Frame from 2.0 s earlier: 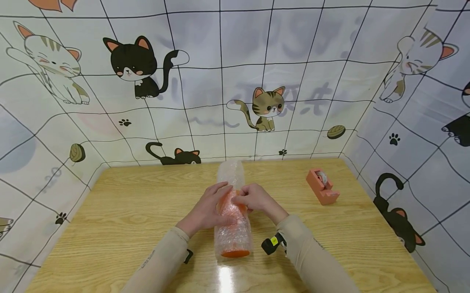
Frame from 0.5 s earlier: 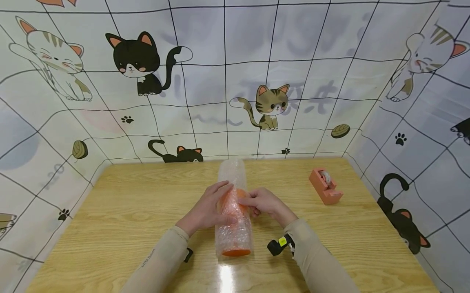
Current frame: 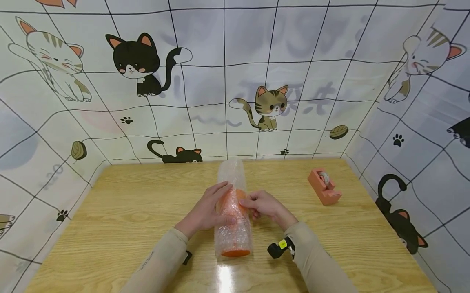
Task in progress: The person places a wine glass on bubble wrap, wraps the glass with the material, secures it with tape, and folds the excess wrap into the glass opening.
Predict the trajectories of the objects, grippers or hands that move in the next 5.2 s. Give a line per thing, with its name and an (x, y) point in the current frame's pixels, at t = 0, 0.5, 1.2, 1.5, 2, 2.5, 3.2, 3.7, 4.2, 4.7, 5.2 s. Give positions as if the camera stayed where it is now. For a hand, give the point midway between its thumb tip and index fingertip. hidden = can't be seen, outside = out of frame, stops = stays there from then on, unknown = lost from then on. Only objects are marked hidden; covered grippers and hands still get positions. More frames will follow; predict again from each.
orange glass in bubble wrap: (233, 213) (232, 213) (233, 213) (231, 213) (229, 213) (233, 213) (232, 212) (232, 213) (231, 212) (233, 208) (234, 203)
left hand: (237, 202) (237, 211) (235, 212) (233, 212) (228, 200) (222, 206) (222, 202) (224, 204) (224, 204) (227, 201) (227, 198)
right hand: (248, 205) (248, 206) (248, 205) (247, 206) (249, 207) (255, 206) (250, 203) (247, 202) (246, 202) (247, 199) (250, 194)

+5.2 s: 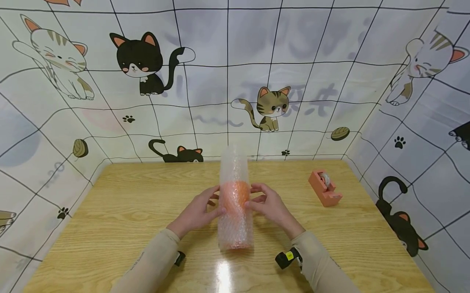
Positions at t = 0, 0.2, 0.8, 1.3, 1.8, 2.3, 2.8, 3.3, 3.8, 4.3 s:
orange glass in bubble wrap: (235, 203) (236, 202) (236, 199) (238, 195) (240, 194) (241, 197) (239, 198) (241, 199) stops
left hand: (228, 197) (228, 196) (228, 192) (228, 191) (231, 192) (236, 193) (233, 195) stops

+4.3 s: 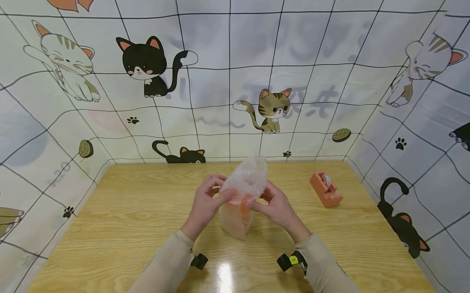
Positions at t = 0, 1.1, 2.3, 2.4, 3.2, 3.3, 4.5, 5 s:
left hand: (234, 192) (236, 185) (235, 190) (235, 190) (235, 186) (235, 182) (237, 187) (239, 186)

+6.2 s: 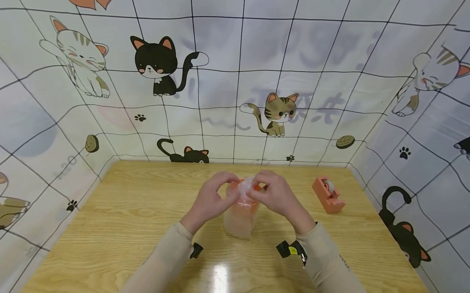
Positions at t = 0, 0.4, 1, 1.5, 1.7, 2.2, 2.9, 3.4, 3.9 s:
left hand: (243, 188) (245, 195) (245, 194) (243, 196) (245, 197) (249, 197) (249, 209) stops

